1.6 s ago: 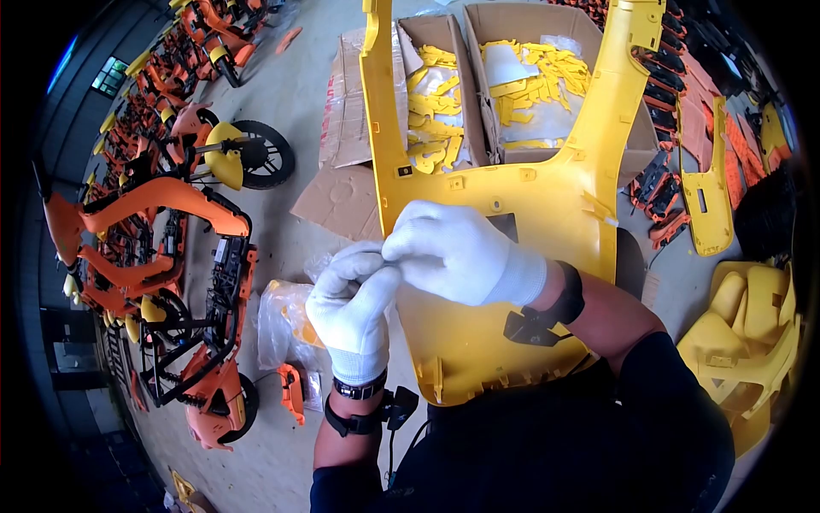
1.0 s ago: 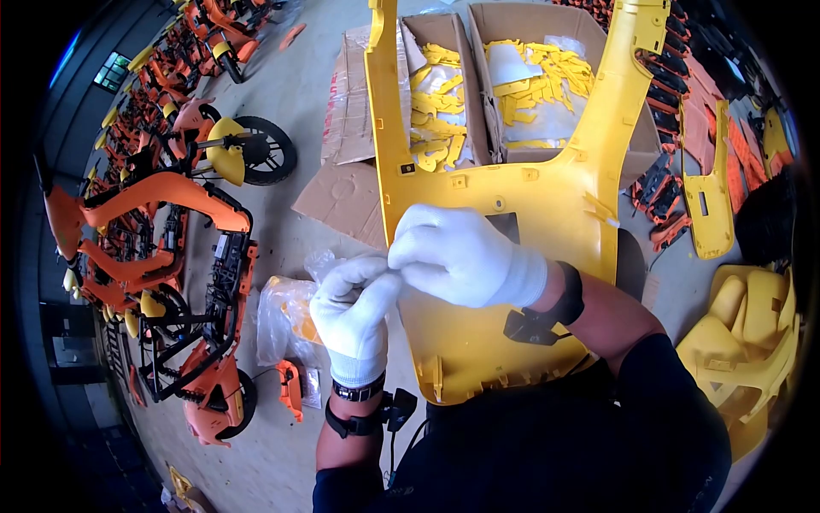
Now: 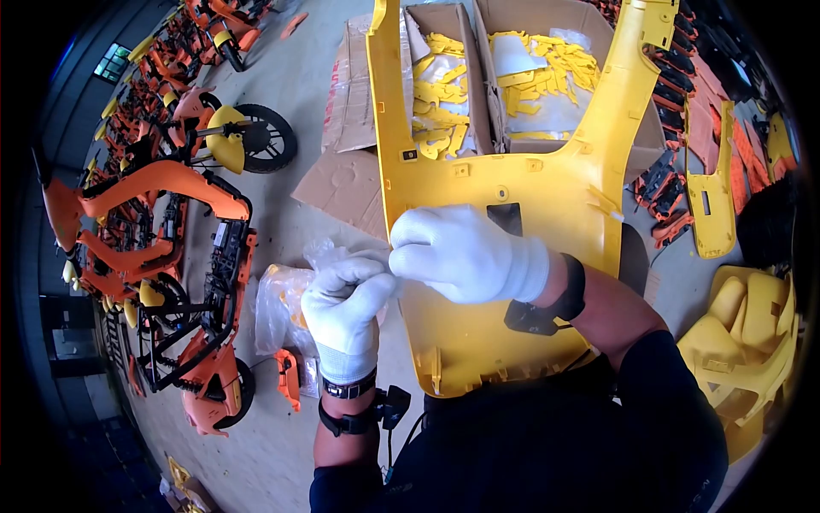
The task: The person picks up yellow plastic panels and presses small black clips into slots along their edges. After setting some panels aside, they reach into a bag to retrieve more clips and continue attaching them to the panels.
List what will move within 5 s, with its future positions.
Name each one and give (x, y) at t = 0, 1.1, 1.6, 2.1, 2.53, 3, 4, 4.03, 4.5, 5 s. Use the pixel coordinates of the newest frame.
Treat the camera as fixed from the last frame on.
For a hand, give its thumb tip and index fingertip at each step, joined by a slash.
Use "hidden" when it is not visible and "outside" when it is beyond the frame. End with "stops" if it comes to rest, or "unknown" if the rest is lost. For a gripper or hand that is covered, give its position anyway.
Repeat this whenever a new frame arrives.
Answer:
large yellow plastic panel: (512, 196) (456, 220) (454, 237) (460, 236) (464, 272) (483, 236) (464, 218) (463, 218) stops
left hand: (385, 283)/(381, 279) (388, 276)/(396, 265) (433, 324)/(419, 323) (450, 333)/(440, 336) (407, 380)/(407, 376) (390, 244)/(398, 242) (408, 256)/(417, 249) stops
right hand: (410, 272)/(405, 266) (482, 162)/(476, 158) (469, 133)/(467, 123) (466, 121)/(459, 108) (476, 172)/(471, 161) (477, 178)/(470, 174) (465, 187)/(466, 181) stops

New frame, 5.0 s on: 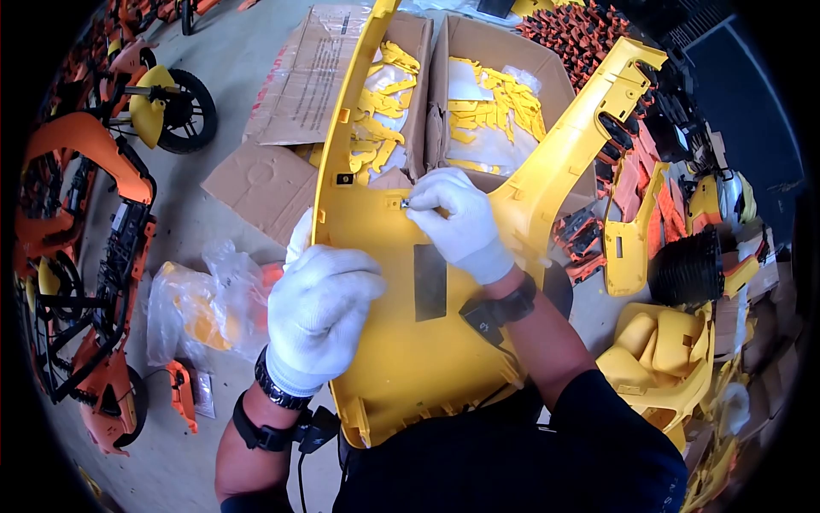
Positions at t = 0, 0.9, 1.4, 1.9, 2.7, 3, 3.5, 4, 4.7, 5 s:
large yellow plastic panel: (416, 248) (414, 248) (412, 240) (416, 237) (453, 281) (513, 236) (481, 245) (486, 223) (448, 355) (442, 351)
small black clip: (405, 204) (400, 204) (389, 205) (395, 205) (428, 205) (448, 205) (420, 198) (445, 133) (468, 277) (458, 275)
left hand: (363, 293)/(378, 288) (359, 297)/(375, 291) (347, 300)/(362, 294) (347, 299)/(360, 295) (346, 291)/(346, 277) (352, 290)/(343, 256) (359, 294)/(311, 214) (330, 245)/(330, 143) (358, 252)/(400, 206) (343, 246)/(384, 204)
right hand: (417, 209)/(422, 210) (412, 212)/(417, 209) (402, 211)/(400, 196) (410, 206)/(403, 189) (417, 242)/(415, 190) (399, 307)/(400, 279) (492, 197)/(482, 193) (512, 170)/(499, 165) (488, 311)/(478, 303) (482, 317)/(473, 311)

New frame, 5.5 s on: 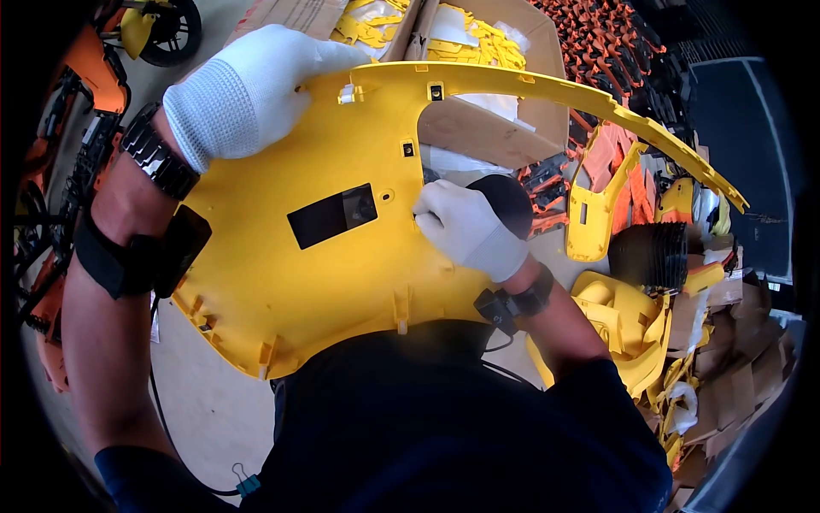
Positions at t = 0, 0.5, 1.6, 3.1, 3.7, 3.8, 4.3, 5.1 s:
large yellow plastic panel: (378, 230) (379, 230) (381, 233) (186, 64) (159, 46) (153, 55) (163, 49) (225, 29)
small black clip: (409, 150) (412, 152) (414, 156) outside outside outside outside outside
small black clip: (415, 215) hidden (422, 226) outside (136, 5) (129, 14) (140, 8) outside
left hand: (300, 84)/(347, 54) (311, 79)/(365, 57) (316, 80)/(376, 62) unknown
right hand: (427, 213)/(426, 209) (429, 212)/(431, 210) (440, 226)/(434, 214) (574, 124)/(563, 115) (404, 206)/(402, 204) (402, 194)/(404, 193) (399, 209)/(397, 206) (381, 148)/(381, 150)

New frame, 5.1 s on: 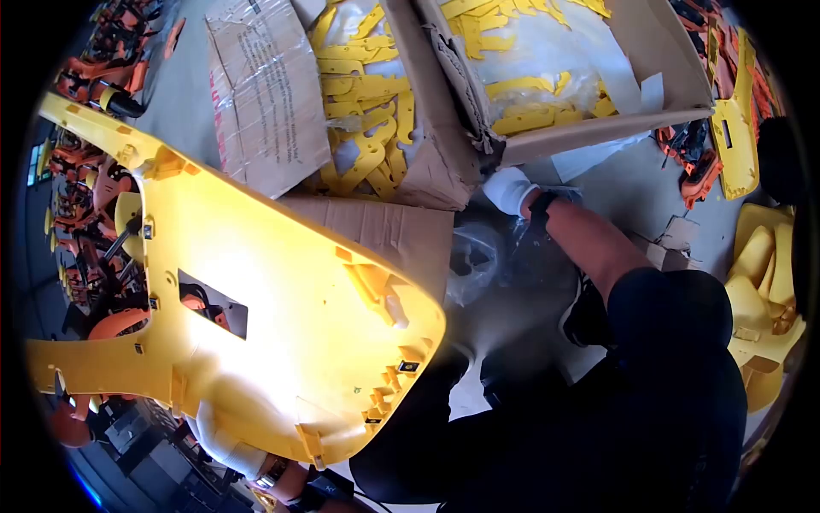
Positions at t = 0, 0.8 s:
large yellow plastic panel: (205, 276) outside

